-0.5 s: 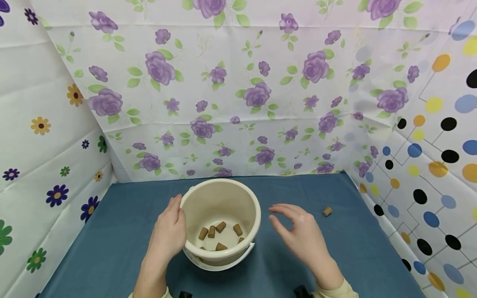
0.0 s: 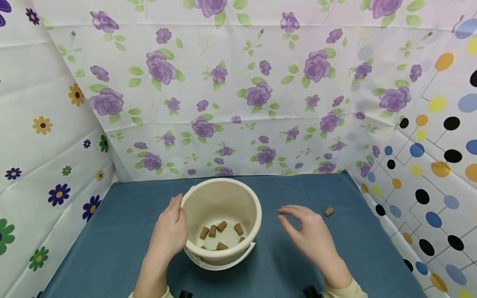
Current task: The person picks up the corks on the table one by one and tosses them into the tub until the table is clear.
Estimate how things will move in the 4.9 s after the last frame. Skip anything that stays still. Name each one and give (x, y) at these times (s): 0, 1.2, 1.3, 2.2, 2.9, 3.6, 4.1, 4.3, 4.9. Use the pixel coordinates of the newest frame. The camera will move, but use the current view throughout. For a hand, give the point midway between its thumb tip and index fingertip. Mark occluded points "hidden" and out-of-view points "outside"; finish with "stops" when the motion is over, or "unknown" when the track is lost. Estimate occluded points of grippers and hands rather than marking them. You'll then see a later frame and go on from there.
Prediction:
right hand: (274, 213) (299, 212) (301, 212) (324, 207) (327, 212) (321, 215) stops

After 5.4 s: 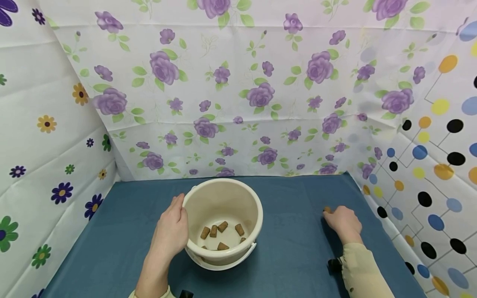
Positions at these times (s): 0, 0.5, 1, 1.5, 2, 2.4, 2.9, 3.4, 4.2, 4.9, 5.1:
small brown cork: (327, 210) (325, 210) (322, 207) (308, 201) (294, 199) (277, 197) (256, 200) (244, 211) (232, 216) stops
right hand: (324, 216) (322, 217) (317, 213) (304, 206) (291, 203) (274, 202) (255, 205) (243, 215) (232, 219) (231, 216) (229, 216)

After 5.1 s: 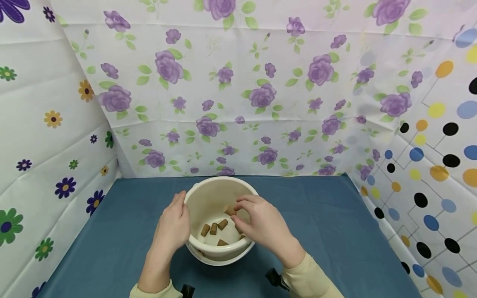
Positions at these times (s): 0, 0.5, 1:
small brown cork: (230, 212) (228, 212) (232, 225)
right hand: (231, 213) (230, 211) (241, 205)

